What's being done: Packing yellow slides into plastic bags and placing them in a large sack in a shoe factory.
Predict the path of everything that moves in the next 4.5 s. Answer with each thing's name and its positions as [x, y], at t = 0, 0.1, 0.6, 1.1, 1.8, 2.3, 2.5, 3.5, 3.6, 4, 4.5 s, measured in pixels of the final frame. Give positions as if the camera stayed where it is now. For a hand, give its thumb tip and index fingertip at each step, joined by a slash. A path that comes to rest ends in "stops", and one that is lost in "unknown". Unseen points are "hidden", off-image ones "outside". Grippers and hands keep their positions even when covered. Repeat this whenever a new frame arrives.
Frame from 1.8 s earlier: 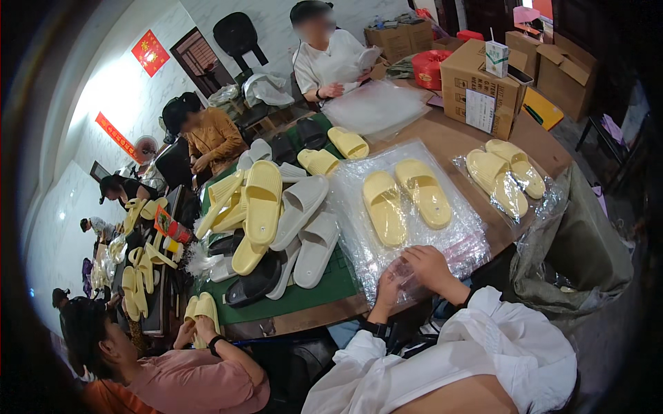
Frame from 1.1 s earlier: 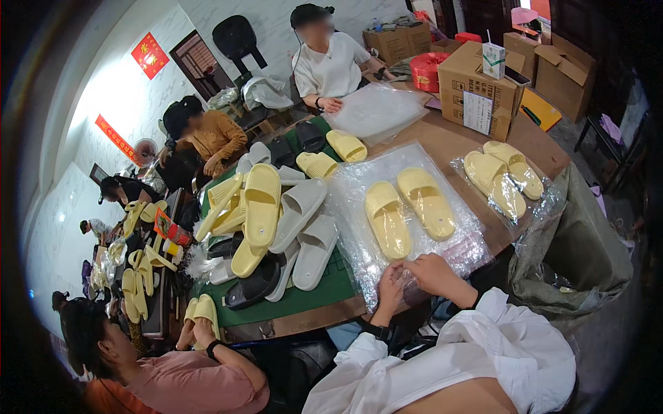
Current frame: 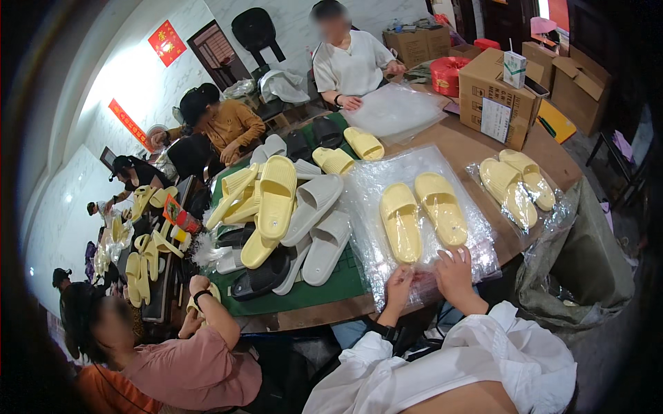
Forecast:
pair of yellow slides in a clear plastic bag: [423, 217] [422, 217] [427, 220] [427, 221] [424, 221] [432, 221] [432, 221] [447, 225] [451, 225] [461, 226] [463, 235]
left hand: [413, 270]/[416, 266] [414, 271]/[417, 267] [420, 277]/[423, 269] [415, 275]/[422, 271] [412, 275]/[411, 265] [412, 271]/[418, 269] [412, 271]/[417, 268] [415, 263]/[423, 272] [420, 264]/[427, 272] [437, 270]/[444, 271] [447, 277]/[465, 289]
right hand: [437, 271]/[438, 265] [442, 273]/[442, 266] [443, 274]/[439, 269] [482, 261]/[488, 242] [486, 255]/[483, 245] [498, 245]/[498, 233] [491, 256]/[491, 234] [496, 224]/[492, 230] [501, 224]/[499, 227] [475, 255]/[483, 251] [470, 260]/[487, 245]

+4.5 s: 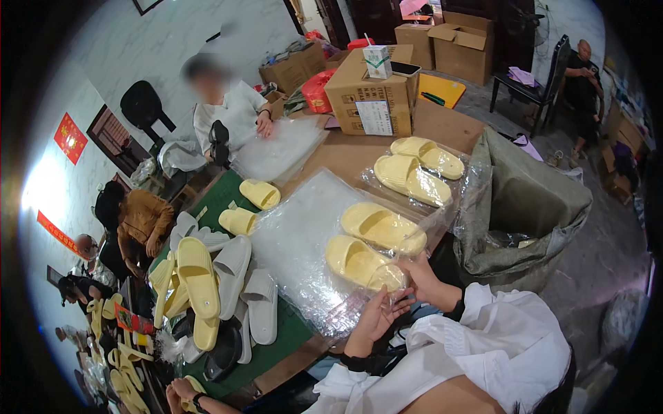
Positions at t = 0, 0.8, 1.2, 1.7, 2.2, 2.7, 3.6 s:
pair of yellow slides in a clear plastic bag: [375, 246] [381, 202] [394, 144] [393, 168] stops
left hand: [383, 286]/[406, 288] [352, 291]/[344, 280] [359, 287]/[346, 274] [315, 274]/[310, 267] [292, 254]/[285, 247] [214, 217]/[207, 211] [221, 240]/[216, 235]
right hand: [397, 262]/[409, 240] [409, 208]/[414, 193] [418, 137]/[414, 132] [358, 291]/[358, 293] [317, 352]/[293, 329] [264, 310]/[256, 271] [301, 381]/[300, 384]

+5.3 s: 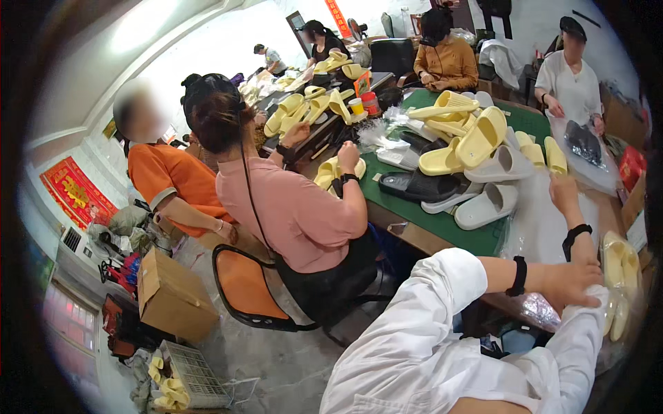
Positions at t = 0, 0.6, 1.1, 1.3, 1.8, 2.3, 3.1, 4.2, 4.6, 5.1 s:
pair of yellow slides: [480, 138] [480, 138] [480, 138] [480, 138] [484, 139] [488, 140] [535, 116] [546, 227] stops
left hand: [566, 321]/[594, 308] [525, 302]/[538, 299] [473, 200]/[474, 184] [470, 180]/[459, 162] [467, 157]/[456, 145] [478, 151]/[476, 149] [521, 160]/[512, 142] [547, 258]/[546, 242] [544, 270]/[545, 250] [532, 278]/[538, 260]
right hand: [553, 187]/[553, 183] [550, 243]/[552, 231] [534, 278]/[542, 262] [526, 287]/[537, 268] stops

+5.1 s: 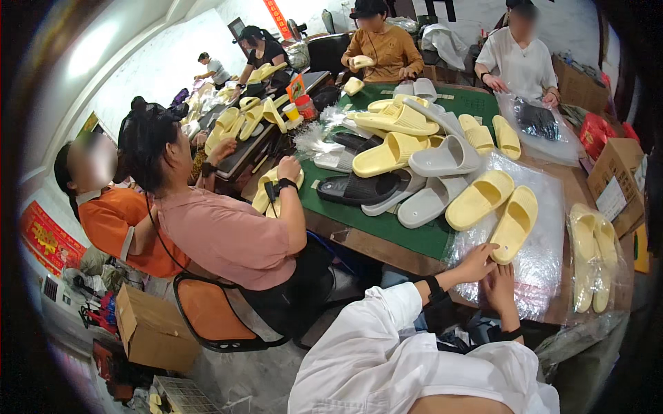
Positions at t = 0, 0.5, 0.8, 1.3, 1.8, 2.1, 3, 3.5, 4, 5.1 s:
left hand: [493, 265]/[496, 246] [493, 276]/[502, 255] [505, 319]/[521, 291] [503, 307]/[513, 289] [495, 282]/[504, 265] [485, 282]/[492, 277] [532, 259]/[551, 273] [412, 143]/[444, 148] [406, 131]/[425, 133] [410, 129]/[414, 141]
right hand: [485, 277]/[492, 259] [501, 254]/[502, 249] [493, 229]/[491, 223] [496, 206]/[485, 208] [482, 221]/[487, 210] [469, 259]/[465, 245] [455, 284]/[451, 272] [442, 290]/[451, 285] [434, 305]/[442, 301] [439, 271]/[443, 261]

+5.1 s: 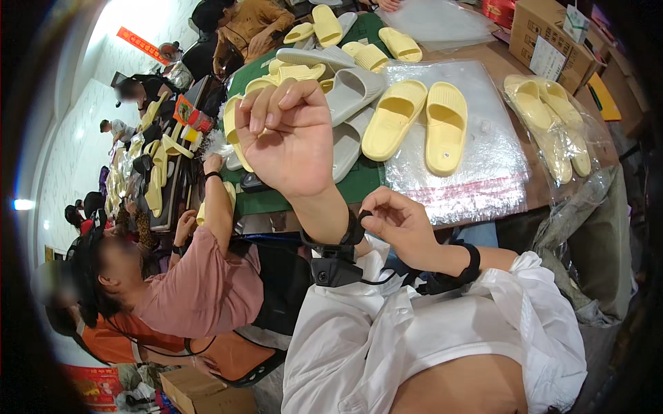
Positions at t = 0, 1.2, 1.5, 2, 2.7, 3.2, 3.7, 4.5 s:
left hand: [232, 105]/[239, 115] [319, 91]/[362, 113] [244, 89]/[260, 110] [215, 99]/[227, 115] [219, 108]/[235, 132] [236, 100]/[256, 114] [407, 89]/[408, 96] [421, 106]/[418, 107]
right hand: [365, 224]/[365, 210] [371, 210]/[352, 198] [366, 239]/[366, 225] [372, 227]/[373, 215] [357, 236]/[360, 226] [364, 214]/[363, 203] [368, 225]/[369, 189] [372, 212]/[361, 191]

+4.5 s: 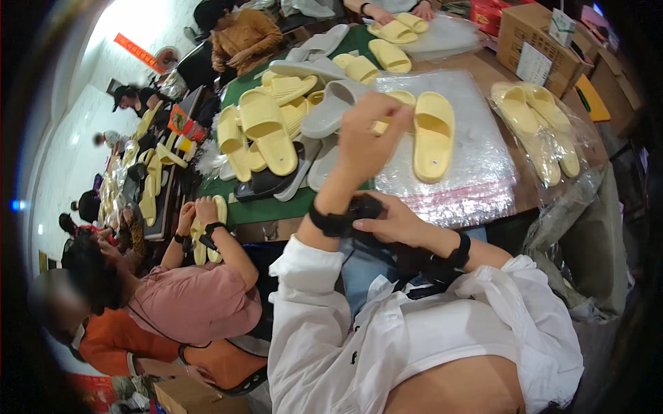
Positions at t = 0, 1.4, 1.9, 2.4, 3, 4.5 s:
left hand: [406, 114]/[403, 115] [463, 222]/[468, 215] [463, 206]/[467, 182] [449, 194]/[439, 187] [454, 186]/[440, 186] [459, 218]/[450, 216]
right hand: [361, 218]/[350, 198] [387, 330]/[374, 333] [460, 174]/[441, 169] [448, 71]/[436, 75] [482, 73]/[468, 70] [481, 66]/[467, 65]

